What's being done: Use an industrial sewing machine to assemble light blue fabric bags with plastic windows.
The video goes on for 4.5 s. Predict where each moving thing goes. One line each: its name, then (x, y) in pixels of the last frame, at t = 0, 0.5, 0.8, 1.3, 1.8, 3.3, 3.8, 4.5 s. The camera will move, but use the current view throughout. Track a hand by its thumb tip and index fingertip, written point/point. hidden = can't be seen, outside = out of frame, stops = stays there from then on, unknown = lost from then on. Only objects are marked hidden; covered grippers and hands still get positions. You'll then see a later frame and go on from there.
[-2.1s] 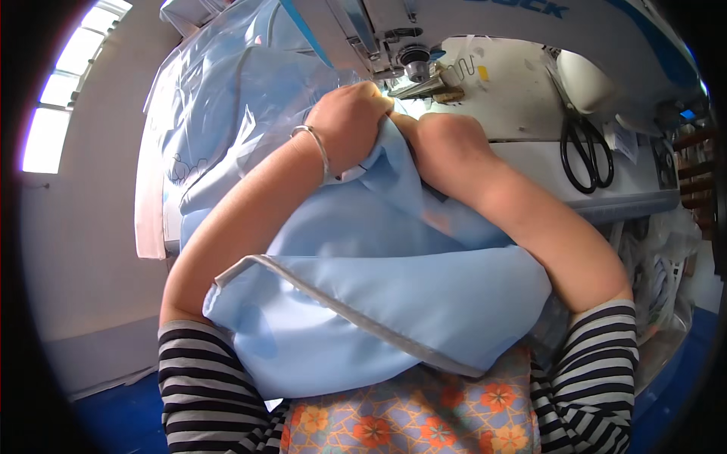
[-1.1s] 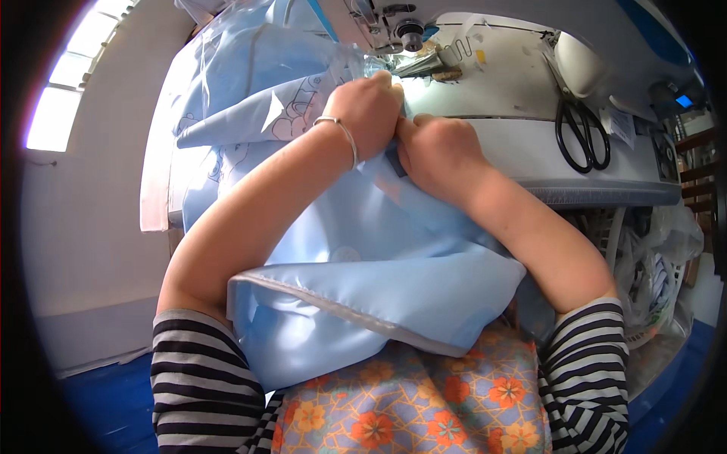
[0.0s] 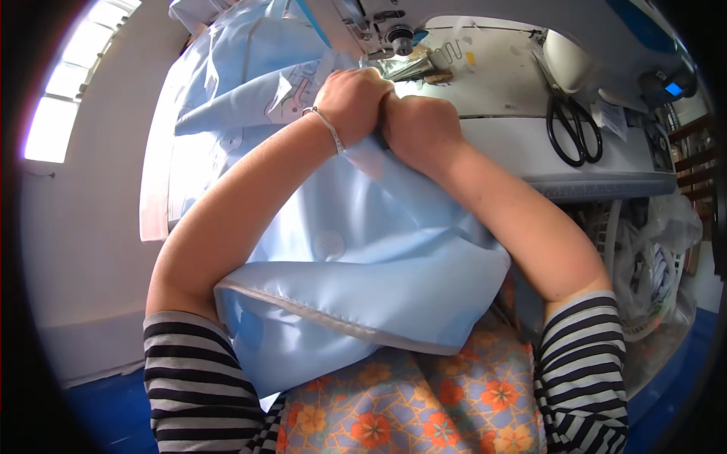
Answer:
light blue fabric bag with clear plastic window: (335, 204) (316, 215) (321, 206) (322, 195) (296, 209) (319, 216) (315, 215) (311, 211)
left hand: (377, 103)/(383, 91) (315, 174)/(284, 128) (355, 142)/(365, 113) (325, 145)/(339, 126) (322, 105)/(342, 84) (378, 152)/(389, 137) (383, 147)/(389, 131) (380, 143)/(386, 131)
right hand: (389, 116)/(395, 117) (416, 143)/(417, 105) (390, 182)/(385, 138) (379, 243)/(364, 208) (394, 221)/(387, 183) (408, 211)/(395, 185) (398, 192)/(390, 169) (391, 172)/(382, 151)

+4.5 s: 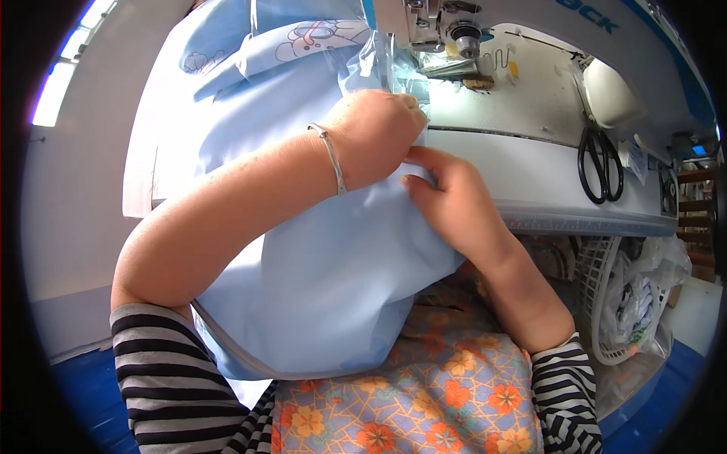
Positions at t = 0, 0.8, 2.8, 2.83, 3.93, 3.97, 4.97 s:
light blue fabric bag with clear plastic window: (312, 210) (305, 168) (385, 203) (386, 202) (335, 213) (334, 213) (341, 224)
left hand: (397, 141)/(405, 128) (326, 332)/(368, 212) (289, 308)/(335, 237) (291, 310)/(337, 239) (370, 87)/(382, 54) (366, 89)/(374, 55) (405, 148)/(410, 144)
right hand: (408, 178)/(399, 152) (453, 184)/(441, 137) (562, 198)/(526, 140) (564, 197)/(526, 137) (442, 172)/(433, 148) (441, 172)/(432, 148) (457, 185)/(444, 161)

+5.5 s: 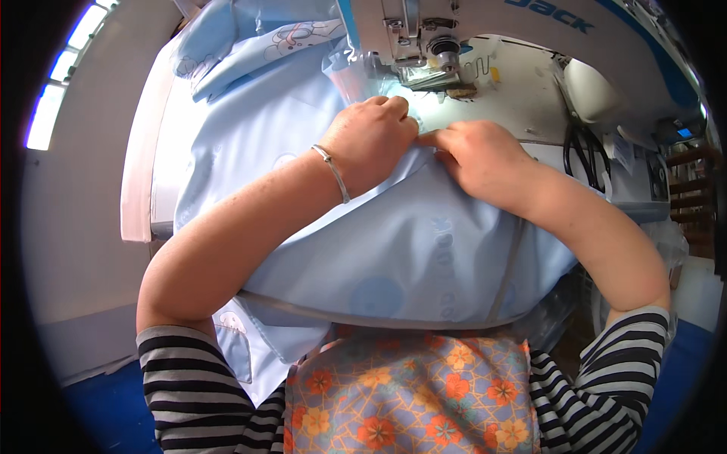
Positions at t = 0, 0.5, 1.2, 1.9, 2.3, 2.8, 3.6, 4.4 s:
light blue fabric bag with clear plastic window: (346, 210) (351, 202) (334, 198) (337, 206) (329, 203) (330, 194) (347, 220) (345, 200)
left hand: (396, 139)/(402, 134) (389, 118)/(393, 120) (354, 90)/(366, 80) (377, 103)/(388, 93) (366, 105)/(390, 103) (368, 104)/(389, 101) (393, 113)/(391, 107) (382, 113)/(386, 106)
right hand: (449, 157)/(427, 147) (418, 142)/(402, 131) (401, 139)/(405, 123) (425, 138)/(411, 124) (434, 140)/(418, 129) (428, 133)/(398, 121) (420, 126)/(415, 123) (430, 143)/(417, 132)

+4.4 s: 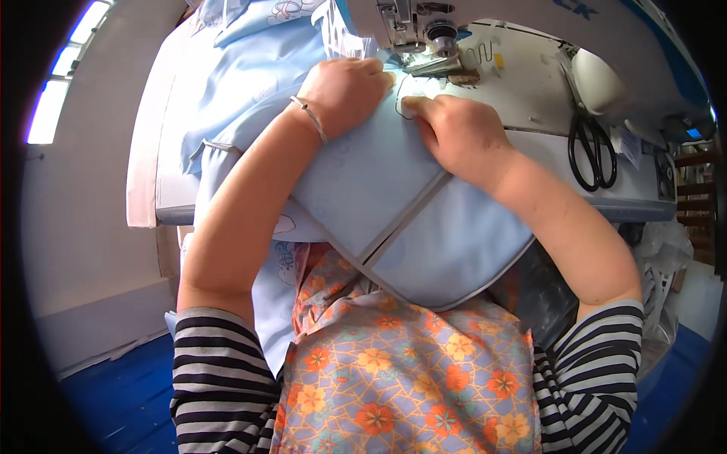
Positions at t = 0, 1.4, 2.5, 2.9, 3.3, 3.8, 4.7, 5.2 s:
light blue fabric bag with clear plastic window: (335, 170) (308, 144) (257, 140) (235, 157) (247, 202) (205, 193) (209, 239) (219, 225)
left hand: (379, 89)/(384, 83) (280, 61)/(293, 34) (192, 345)/(180, 342) (365, 310)/(365, 288) (384, 254)/(372, 232) (269, 162)/(259, 144) (320, 412)/(308, 402) (365, 281)/(353, 246)
right hand: (424, 121)/(412, 110) (428, 111)/(419, 98) (415, 103)/(411, 95) (418, 101)/(418, 80) (513, 238)/(519, 217) (389, 279)/(372, 246) (302, 322)/(291, 308) (371, 310)/(372, 297)

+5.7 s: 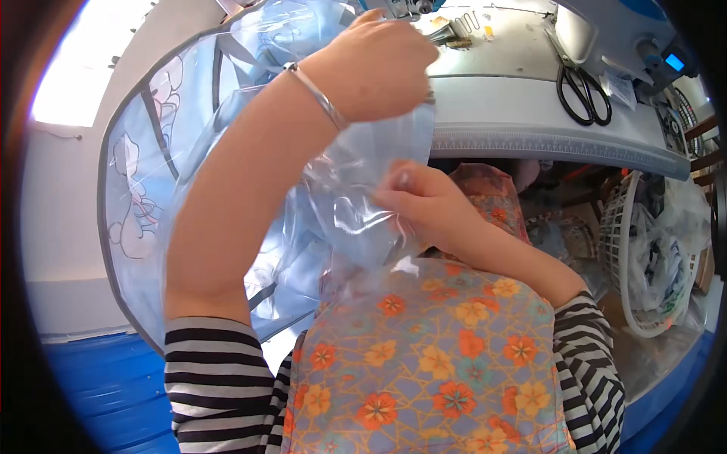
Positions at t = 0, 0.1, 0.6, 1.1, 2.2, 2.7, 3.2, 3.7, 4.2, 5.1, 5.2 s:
light blue fabric bag with clear plastic window: (301, 182) (296, 184) (313, 176) (300, 163) (288, 112) (287, 91) (295, 87) (281, 113) (272, 122) (443, 104) (443, 104)
left hand: (412, 77)/(412, 66) (382, 107)/(371, 105) (431, 91)/(403, 85) (406, 67)/(393, 68) (419, 99)/(414, 97) (412, 86)/(409, 84) (356, 133)/(351, 97) (327, 107)/(347, 82) (379, 137)/(374, 117) (495, 219)/(548, 195) (474, 294)/(551, 283)
right hand: (383, 200)/(384, 205) (396, 209)/(399, 211) (395, 155)/(404, 164) (381, 117)/(370, 91) (446, 133)/(432, 119) (433, 121)/(414, 113) (426, 167)/(380, 141) (365, 145)/(345, 113) (392, 165)/(376, 138) (521, 204)/(511, 178) (573, 223)/(571, 202)

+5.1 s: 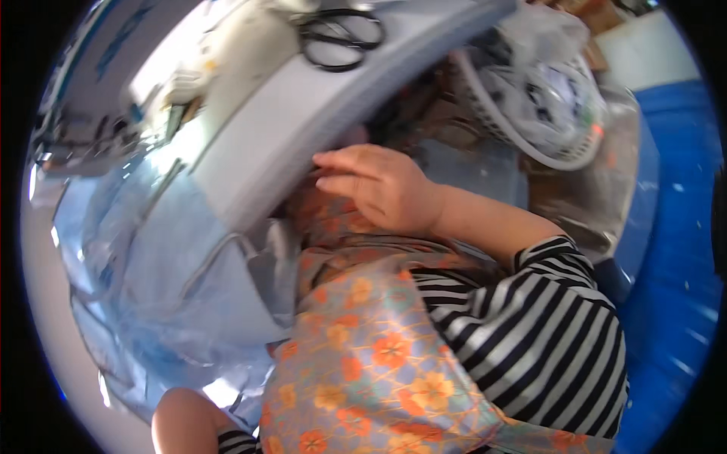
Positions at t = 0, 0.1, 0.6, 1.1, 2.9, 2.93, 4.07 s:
light blue fabric bag with clear plastic window: (159, 267) (159, 267) (159, 267) (159, 267) (159, 267) (159, 267) (110, 364)
small pale fabric strap: hidden hidden (559, 88) (617, 73) (268, 255) (269, 269) (227, 275)
left hand: (282, 340)/(299, 291) (310, 413)/(345, 399) unknown
right hand: (356, 193)/(326, 184) (424, 157)/(406, 144) (566, 97)/(565, 96) (611, 81)/(607, 71) (261, 238)/(247, 240) (257, 230)/(242, 232) (110, 275)/(95, 282)

